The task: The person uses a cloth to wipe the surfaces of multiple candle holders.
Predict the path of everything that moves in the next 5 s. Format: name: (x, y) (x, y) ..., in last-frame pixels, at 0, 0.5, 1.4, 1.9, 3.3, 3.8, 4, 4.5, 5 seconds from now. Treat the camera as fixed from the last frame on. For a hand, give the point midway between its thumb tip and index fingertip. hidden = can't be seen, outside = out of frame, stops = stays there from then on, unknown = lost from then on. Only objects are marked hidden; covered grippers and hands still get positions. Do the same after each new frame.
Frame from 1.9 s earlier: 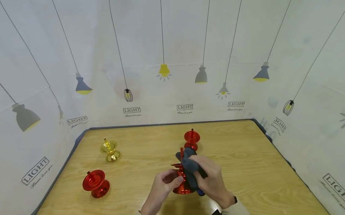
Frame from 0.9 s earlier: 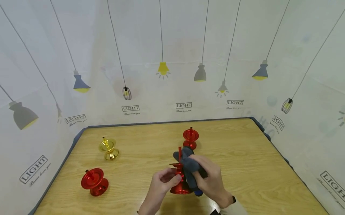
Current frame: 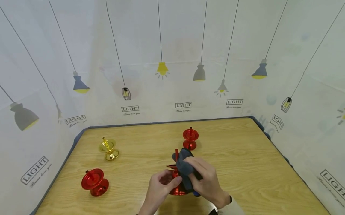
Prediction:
red metallic candle holder: (177, 176) (177, 177) (178, 175) (178, 179) (176, 173) (176, 169) (176, 171) (174, 169) (173, 171)
dark gray cloth with blue patch: (187, 169) (188, 169) (188, 168) (187, 170) (189, 186) stops
left hand: (181, 171) (180, 169) (180, 169) (181, 171) (177, 167) (178, 167) (177, 165) (177, 166) (174, 164)

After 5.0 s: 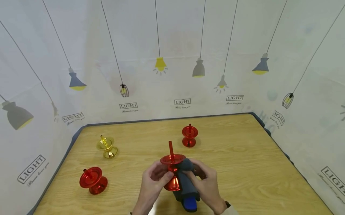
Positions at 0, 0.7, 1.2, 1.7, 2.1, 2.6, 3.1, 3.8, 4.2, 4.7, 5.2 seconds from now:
red metallic candle holder: (172, 170) (172, 162) (172, 164) (170, 157) (171, 157) (171, 157) (172, 160) (172, 160) (173, 161) (171, 160) (175, 162)
dark gray cloth with blue patch: (187, 183) (185, 177) (185, 177) (183, 170) (184, 170) (184, 169) (185, 172) (185, 173) (186, 172) (184, 173) (189, 174)
left hand: (173, 163) (175, 159) (172, 158) (173, 156) (172, 153) (175, 155) (172, 155) (174, 156) stops
right hand: (184, 162) (184, 158) (182, 156) (180, 151) (181, 149) (181, 150) (183, 151) (183, 153) (183, 153) (182, 154) (186, 154)

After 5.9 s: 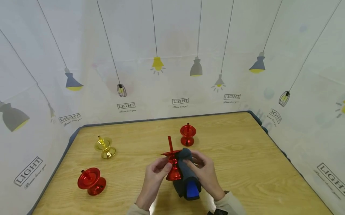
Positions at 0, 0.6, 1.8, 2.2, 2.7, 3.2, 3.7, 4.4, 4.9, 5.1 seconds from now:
red metallic candle holder: (173, 162) (175, 163) (201, 150) (196, 145) stops
red metallic candle holder: (92, 181) (92, 181) (92, 181) (92, 181) (92, 181) (96, 177) (139, 160) (168, 167) (169, 179) (168, 181)
dark gray cloth with blue patch: (188, 174) (187, 176) (225, 171) (213, 170) (215, 170) (214, 171) (191, 175) (185, 170) (187, 173) (188, 174)
left hand: (173, 158) (179, 160) (196, 148) (174, 150) (93, 153) (93, 171) (141, 155) (174, 161) stops
right hand: (184, 154) (184, 157) (227, 155) (214, 154) (216, 154) (214, 156) (194, 157) (182, 156) (183, 160) (183, 161)

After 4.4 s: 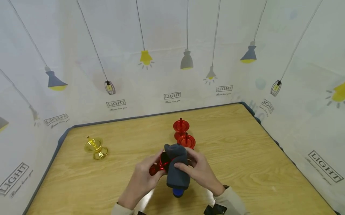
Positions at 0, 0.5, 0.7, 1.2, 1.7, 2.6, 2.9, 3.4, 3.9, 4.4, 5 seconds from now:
red metallic candle holder: (161, 165) (162, 177) (162, 179) (162, 167) (163, 168) (163, 169) (163, 167) (163, 177) (162, 165) (162, 177) (162, 167)
left hand: (166, 159) (167, 157) (166, 157) (169, 164) (169, 166) (168, 166) (169, 165) (168, 168) (166, 161) (167, 169) (168, 164)
right hand: (174, 154) (175, 157) (175, 158) (180, 149) (178, 154) (177, 153) (178, 152) (177, 155) (178, 150) (175, 155) (177, 150)

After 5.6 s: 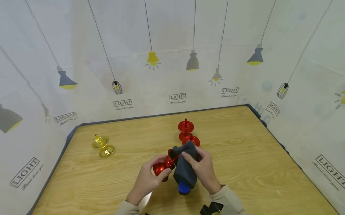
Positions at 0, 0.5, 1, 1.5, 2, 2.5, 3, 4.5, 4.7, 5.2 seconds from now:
red metallic candle holder: (167, 164) (164, 170) (165, 166) (166, 174) (165, 165) (164, 175) (163, 167) (168, 174) (170, 178) (166, 167)
left hand: (172, 160) (171, 165) (171, 163) (172, 169) (169, 164) (169, 170) (169, 164) (173, 168) (173, 170) (171, 164)
right hand: (182, 149) (179, 151) (180, 150) (179, 154) (180, 149) (176, 154) (177, 149) (180, 152) (180, 154) (180, 149)

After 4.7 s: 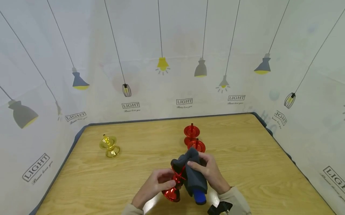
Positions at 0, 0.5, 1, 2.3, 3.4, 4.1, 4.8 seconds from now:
red metallic candle holder: (176, 181) (172, 169) (169, 166) (173, 169) (173, 171) (174, 169) (173, 172)
dark gray cloth with blue patch: (194, 174) (190, 169) (189, 161) (184, 161) (183, 164) (184, 162) (186, 167)
left hand: (179, 173) (177, 167) (172, 163) (177, 165) (175, 167) stops
right hand: (187, 158) (187, 152) (188, 150) (181, 157) (181, 157) (180, 155) (181, 155)

